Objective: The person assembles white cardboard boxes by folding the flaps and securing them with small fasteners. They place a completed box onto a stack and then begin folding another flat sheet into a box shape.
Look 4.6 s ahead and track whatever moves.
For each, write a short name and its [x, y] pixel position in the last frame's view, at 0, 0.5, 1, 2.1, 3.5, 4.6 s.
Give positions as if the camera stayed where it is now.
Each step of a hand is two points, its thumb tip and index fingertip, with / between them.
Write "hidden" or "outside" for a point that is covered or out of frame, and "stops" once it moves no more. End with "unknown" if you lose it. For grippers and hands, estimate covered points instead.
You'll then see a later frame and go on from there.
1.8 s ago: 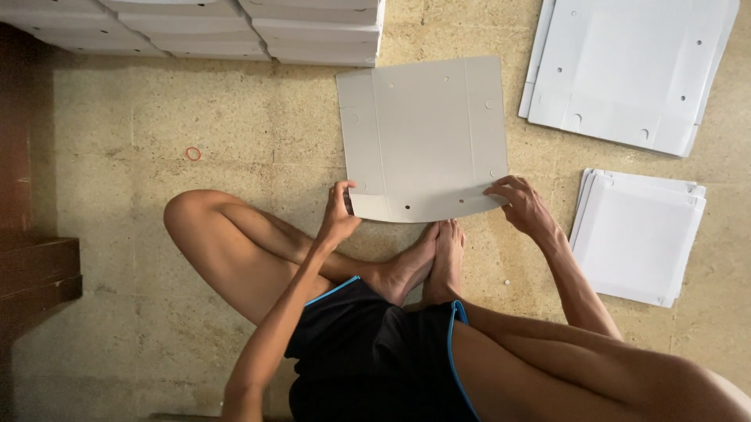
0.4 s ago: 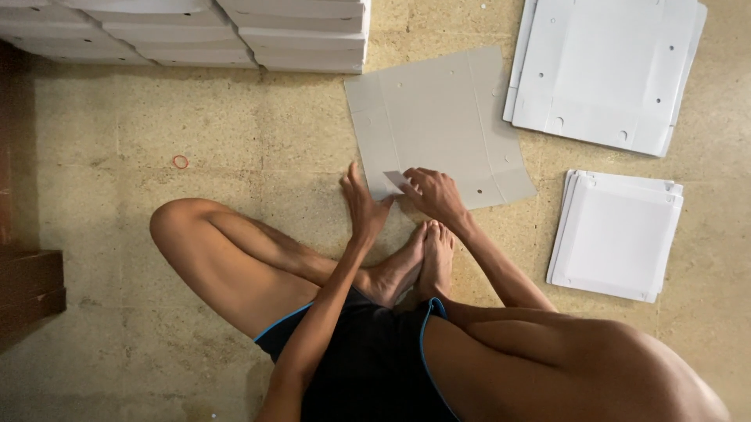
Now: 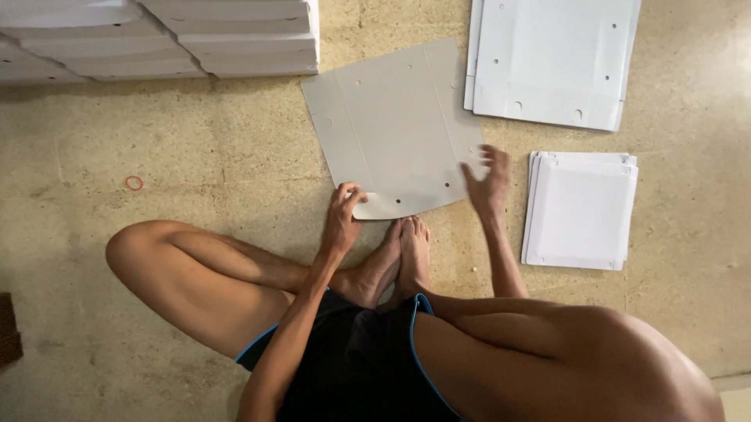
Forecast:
grey and white cardboard box blank: [391, 129] [397, 140] [393, 145] [392, 138] stops
left hand: [365, 212]/[364, 205] [350, 216]/[359, 195] [364, 216]/[376, 212] [345, 227]/[322, 190] [370, 219]/[363, 199] [380, 233]/[374, 205]
right hand: [461, 163]/[481, 145] [458, 206]/[455, 189] [449, 198]/[450, 197] [494, 195]/[491, 169] [459, 203]/[480, 174] [451, 204]/[446, 183]

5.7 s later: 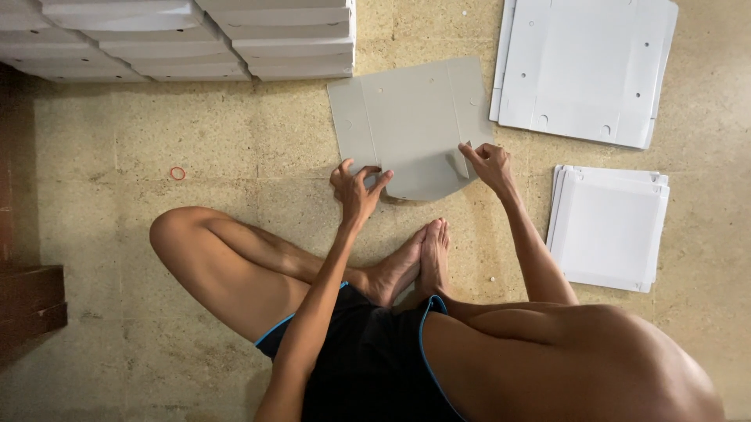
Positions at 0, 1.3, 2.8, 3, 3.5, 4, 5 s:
grey and white cardboard box blank: [412, 131] [421, 128] [406, 154] [407, 151] [408, 146] [407, 145] [410, 151]
left hand: [391, 174]/[376, 175] [391, 155]/[379, 141] [355, 165]/[334, 146] [362, 167]/[337, 135] [370, 156]/[349, 140] [372, 162]/[353, 145] [358, 205]/[327, 154]
right hand: [459, 148]/[474, 163] [489, 134]/[494, 130] [472, 160]/[479, 138] [465, 154]/[479, 132] [465, 155]/[466, 118] [459, 162]/[461, 111] [475, 185]/[495, 148]

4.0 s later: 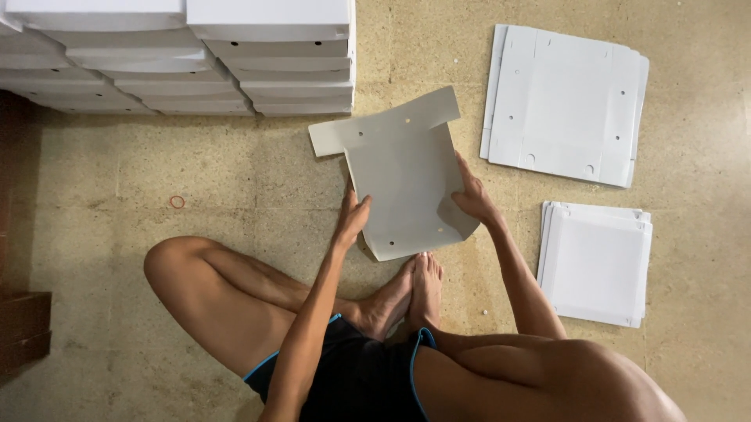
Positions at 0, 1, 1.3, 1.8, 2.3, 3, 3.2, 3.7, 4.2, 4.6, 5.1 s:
left hand: [368, 199]/[351, 182] [354, 239]/[325, 189] [355, 245]/[327, 187] [359, 232]/[325, 197] [362, 232]/[338, 212] [362, 231]/[342, 209] [363, 231]/[342, 209] [360, 231]/[340, 210] [359, 230]/[338, 209] [361, 230]/[343, 207] [360, 232]/[350, 204]
right hand: [451, 200]/[453, 152] [467, 222]/[486, 187] [464, 223]/[478, 191] [454, 223]/[475, 208] [448, 225]/[481, 207] [447, 221]/[483, 196] [449, 222]/[481, 194] [454, 226]/[480, 197] [455, 224]/[478, 202] [450, 218]/[468, 203] [454, 219]/[466, 198]

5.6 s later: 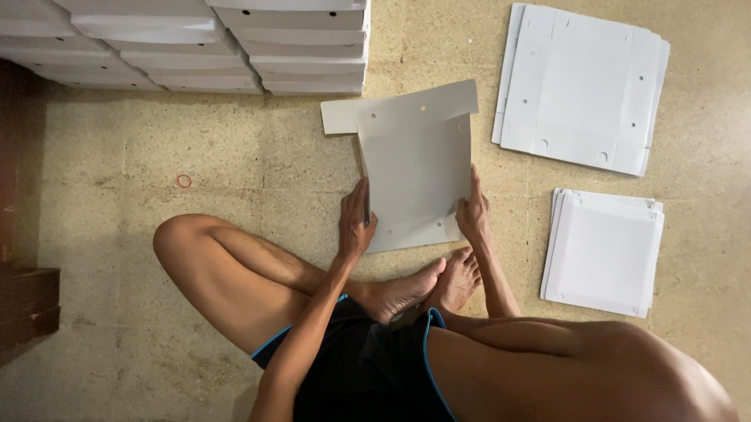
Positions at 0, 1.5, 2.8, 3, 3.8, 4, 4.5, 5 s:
grey and white cardboard box blank: [408, 168] [401, 169] [400, 172] [401, 170] [401, 171] [399, 172] [393, 165] [394, 158]
left hand: [371, 213]/[366, 180] [368, 218]/[363, 179] [373, 215]/[357, 180] [357, 216]/[333, 189] [368, 251]/[354, 229] [366, 251]/[352, 223] [365, 204]/[352, 203] [360, 180]/[340, 182]
right hand: [462, 203]/[471, 166] [450, 193]/[448, 151] [442, 191]/[448, 151] [464, 196]/[484, 164] [465, 227]/[474, 218] [466, 228]/[471, 203] [454, 211]/[460, 199] [456, 184]/[474, 163]

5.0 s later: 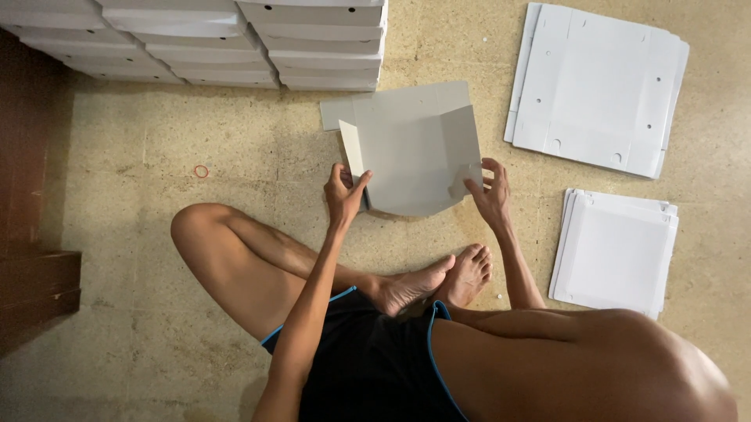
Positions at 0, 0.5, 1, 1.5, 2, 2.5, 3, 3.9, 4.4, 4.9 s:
grey and white cardboard box blank: [405, 152] [421, 149] [421, 149] [420, 150] [419, 150] [418, 151] [425, 152] [428, 161] stops
left hand: [371, 173]/[351, 175] [382, 174]/[369, 174] [378, 197]/[360, 178] [383, 196]/[366, 184] [386, 195]/[374, 180] [392, 191]/[376, 186] [397, 191]/[375, 194] [395, 193]/[373, 187] [387, 199]/[370, 186] [381, 200]/[370, 185]
right hand: [466, 180]/[484, 160] [380, 211]/[386, 191] [390, 203]/[389, 187] [388, 207]/[392, 190] [398, 201]/[393, 190] [394, 198]/[385, 193] [394, 198]/[390, 203] [390, 200]/[386, 207] [388, 200]/[386, 209] [382, 197]/[379, 194]

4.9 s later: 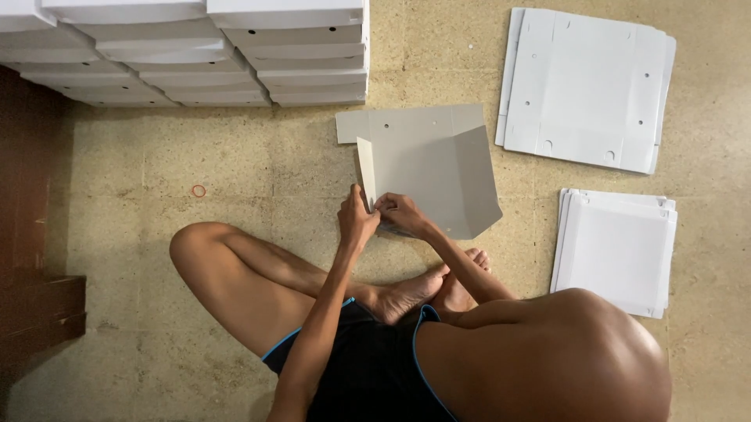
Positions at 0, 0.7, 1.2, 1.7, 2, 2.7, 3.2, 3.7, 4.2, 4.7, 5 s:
grey and white cardboard box blank: [418, 172] [416, 173] [403, 169] [397, 168] [399, 167] [399, 166] [398, 166] [396, 170] [397, 170] [401, 174] [403, 179]
left hand: [376, 212]/[364, 198] [497, 237]/[481, 200] [458, 195]/[450, 181] [453, 182]/[446, 179] [454, 183]/[446, 178] [450, 193]/[444, 196] [453, 203]/[450, 199] [451, 212]/[448, 197] [454, 214]/[453, 197] [449, 226]/[451, 207] [457, 240]/[454, 216]
right hand: [378, 209]/[375, 206] [493, 198]/[495, 191] [459, 201]/[463, 191] [454, 201]/[460, 194] [450, 200]/[455, 194] [451, 204]/[457, 197] [448, 206]/[454, 197] [453, 210]/[455, 197] [455, 212]/[455, 199] [455, 219]/[456, 206] [449, 226]/[453, 216]

